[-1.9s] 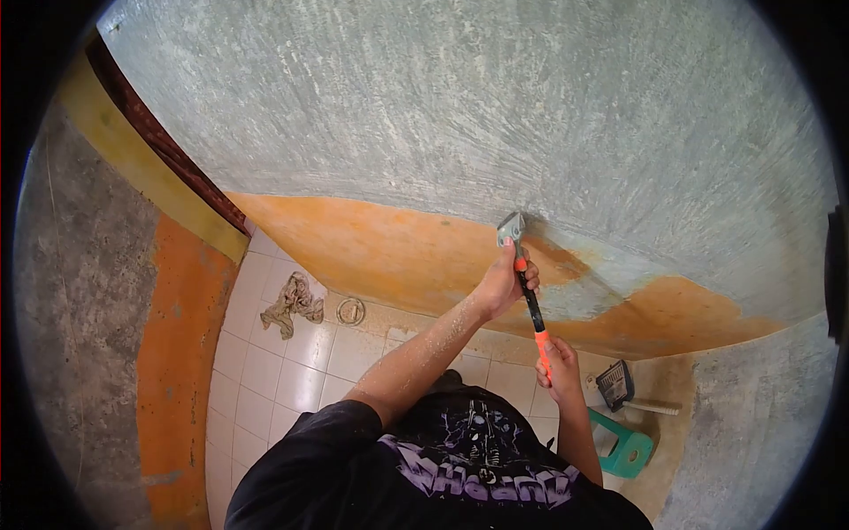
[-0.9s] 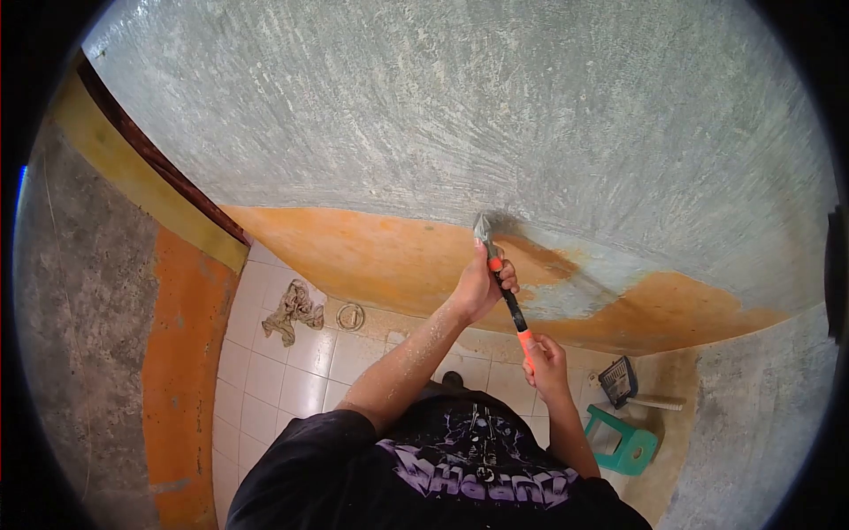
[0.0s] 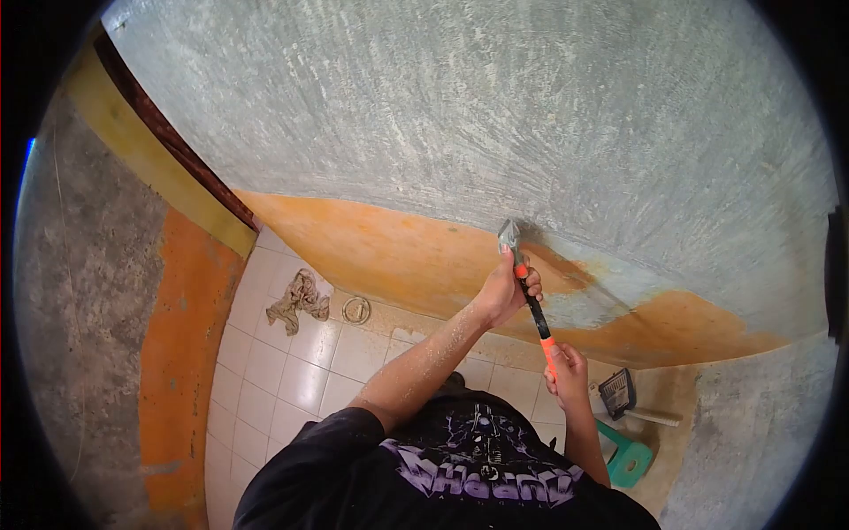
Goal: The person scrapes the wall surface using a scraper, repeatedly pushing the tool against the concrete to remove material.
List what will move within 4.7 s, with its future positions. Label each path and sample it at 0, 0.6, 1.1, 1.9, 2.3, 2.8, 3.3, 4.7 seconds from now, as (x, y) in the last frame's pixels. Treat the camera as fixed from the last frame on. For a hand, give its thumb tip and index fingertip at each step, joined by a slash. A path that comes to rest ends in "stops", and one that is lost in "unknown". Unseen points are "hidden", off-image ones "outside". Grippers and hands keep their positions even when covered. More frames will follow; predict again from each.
orange and black handled scraper: (532, 299) (556, 308) (555, 305) (506, 287) (562, 310) (577, 312) (545, 297) (489, 282)
left hand: (505, 243)/(527, 267) (531, 251)/(551, 276) (533, 251)/(551, 274) (467, 234)/(495, 252) (540, 254)/(560, 279) (555, 257)/(575, 283) (514, 245)/(540, 267) (448, 228)/(478, 247)
right hand: (551, 345)/(546, 346) (573, 354)/(567, 355) (577, 348)/(569, 351) (534, 331)/(527, 333) (581, 357)/(573, 355) (594, 356)/(586, 355) (568, 343)/(563, 340) (517, 327)/(515, 327)

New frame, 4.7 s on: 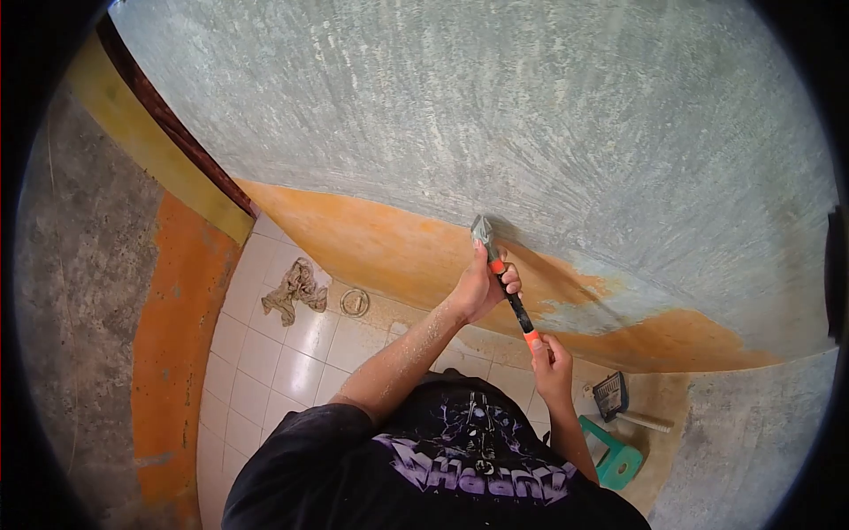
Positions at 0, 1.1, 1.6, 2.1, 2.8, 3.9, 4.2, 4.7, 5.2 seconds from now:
orange and black handled scraper: (512, 295) (476, 285) (472, 284) (444, 272) (381, 248) (430, 282) (436, 280) (423, 274) (426, 273)
left hand: (475, 239)/(504, 260) (439, 228)/(469, 250) (437, 228)/(462, 250) (403, 217)/(433, 238) (343, 199)/(370, 213) (404, 217)/(421, 246) (407, 219)/(428, 245) (392, 216)/(414, 239) (393, 217)/(419, 238)
right hand: (536, 342)/(532, 341) (502, 335)/(502, 337) (496, 334)/(498, 337) (473, 319)/(476, 322) (409, 290)/(418, 295) (451, 331)/(441, 326) (462, 326)/(454, 321) (447, 319)/(442, 317) (451, 322)/(447, 319)

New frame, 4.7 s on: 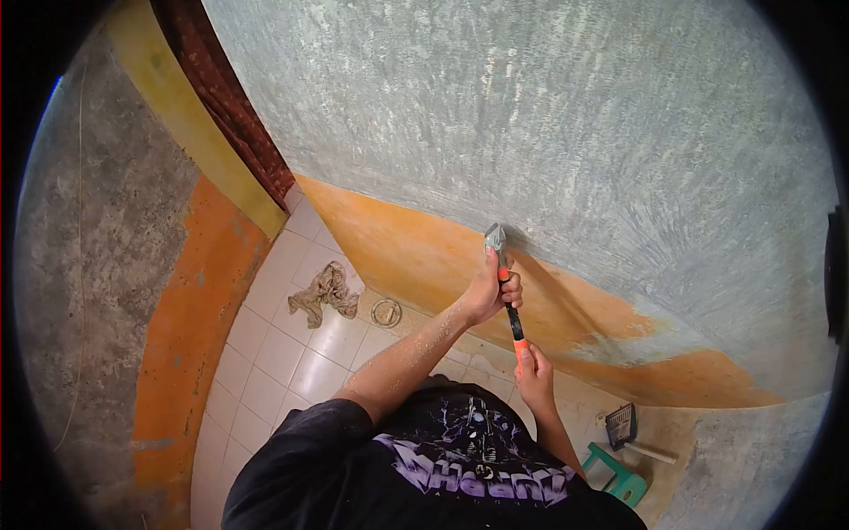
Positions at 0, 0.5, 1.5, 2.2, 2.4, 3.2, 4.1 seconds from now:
orange and black handled scraper: (509, 303) (514, 303) (530, 314) (512, 303) (529, 314) (466, 277) (396, 247)
left hand: (490, 246)/(508, 270) (491, 247)/(513, 270) (511, 256)/(531, 279) (489, 245)/(514, 267) (510, 254)/(531, 278) (431, 222)/(459, 241) (366, 201)/(390, 214)
right hand: (524, 348)/(515, 345) (530, 351)/(522, 347) (542, 361)/(536, 357) (529, 350)/(523, 347) (541, 361)/(534, 359) (488, 324)/(488, 323) (417, 288)/(422, 292)

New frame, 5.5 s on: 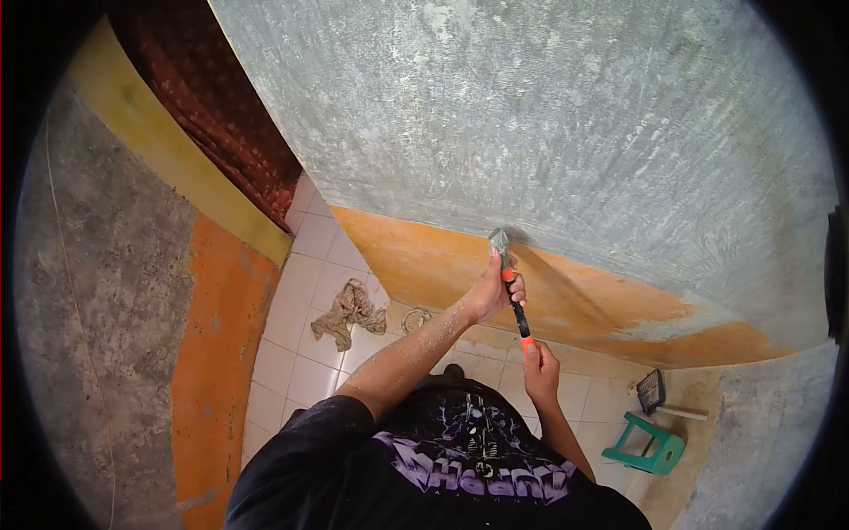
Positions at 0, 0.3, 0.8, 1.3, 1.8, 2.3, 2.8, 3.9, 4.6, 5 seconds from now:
orange and black handled scraper: (515, 302) (494, 296) (464, 288) (458, 288) (448, 283) (434, 279) (445, 285) (450, 280) (422, 273) (410, 268)
left hand: (492, 248)/(515, 270) (467, 242)/(491, 263) (434, 235)/(458, 252) (430, 234)/(453, 253) (417, 230)/(443, 249) (403, 226)/(429, 243) (417, 231)/(439, 250) (416, 229)/(442, 245) (387, 224)/(415, 237) (374, 221)/(402, 235)
right hand: (531, 347)/(526, 348) (511, 339)/(508, 342) (485, 330)/(483, 333) (477, 330)/(474, 333) (469, 324)/(466, 330) (457, 321)/(456, 326) (464, 328)/(463, 333) (476, 321)/(476, 329) (445, 311)/(449, 317) (435, 308)/(440, 314)

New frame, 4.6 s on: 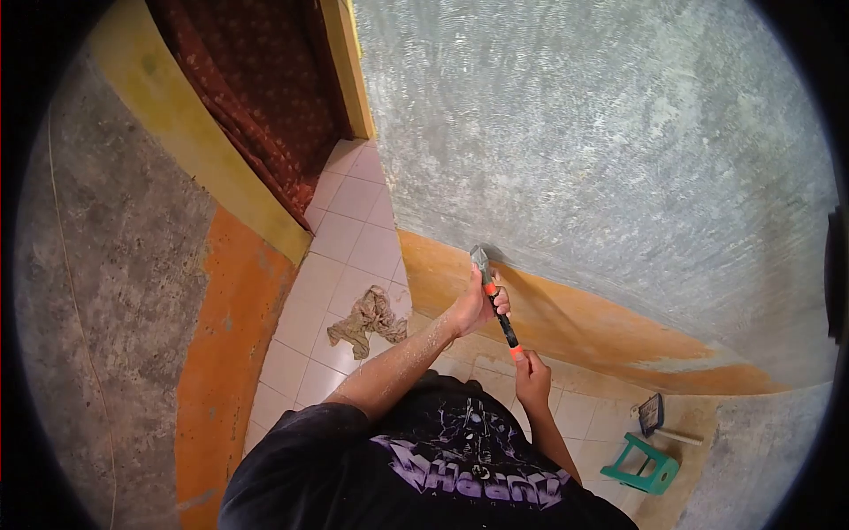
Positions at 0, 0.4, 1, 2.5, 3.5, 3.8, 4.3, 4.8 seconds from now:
orange and black handled scraper: (501, 315) (489, 310) (475, 306) (467, 306) (449, 300) (455, 299) (452, 298) (434, 294)
left hand: (472, 262)/(499, 280) (458, 258)/(487, 276) (441, 252)/(470, 270) (445, 254)/(468, 275) (420, 246)/(445, 267) (425, 248)/(450, 267) (419, 246)/(445, 266) (403, 242)/(429, 261)
right hand: (518, 353)/(518, 358) (508, 350)/(508, 354) (495, 343)/(496, 348) (481, 348)/(481, 358) (465, 340)/(464, 350) (473, 340)/(471, 348) (470, 340)/(471, 347) (452, 334)/(455, 342)

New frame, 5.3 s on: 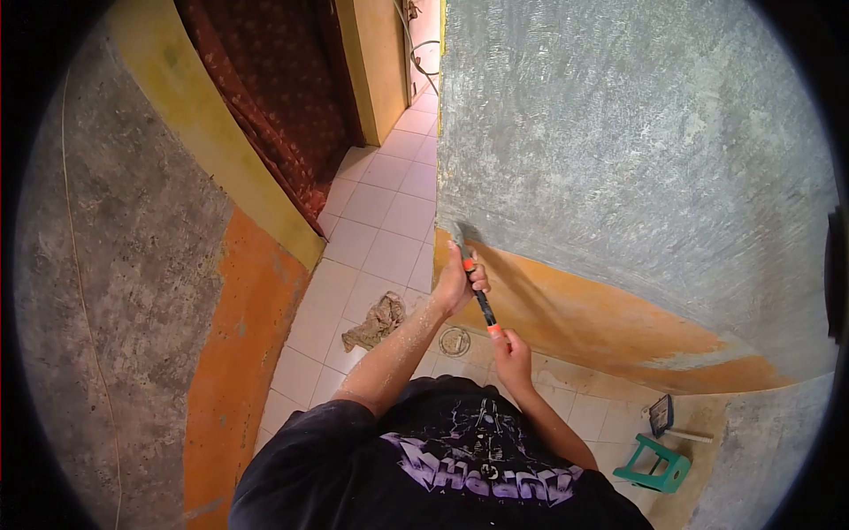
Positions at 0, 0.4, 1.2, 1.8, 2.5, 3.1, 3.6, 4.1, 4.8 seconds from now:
orange and black handled scraper: (479, 293) (475, 290) (464, 279) (487, 294) (471, 290) (463, 288) (472, 294) (467, 295) (477, 297)
left hand: (450, 243)/(476, 261) (443, 240)/(472, 257) (430, 234)/(458, 249) (459, 245)/(483, 261) (446, 241)/(470, 261) (439, 239)/(462, 257) (448, 243)/(470, 261) (445, 242)/(467, 261) (456, 245)/(478, 265)
right hand: (494, 334)/(494, 342) (492, 329)/(493, 335) (485, 320)/(483, 328) (502, 332)/(500, 341) (488, 330)/(485, 336) (482, 328)/(481, 334) (484, 331)/(484, 337) (476, 334)/(476, 341) (488, 335)/(488, 341)

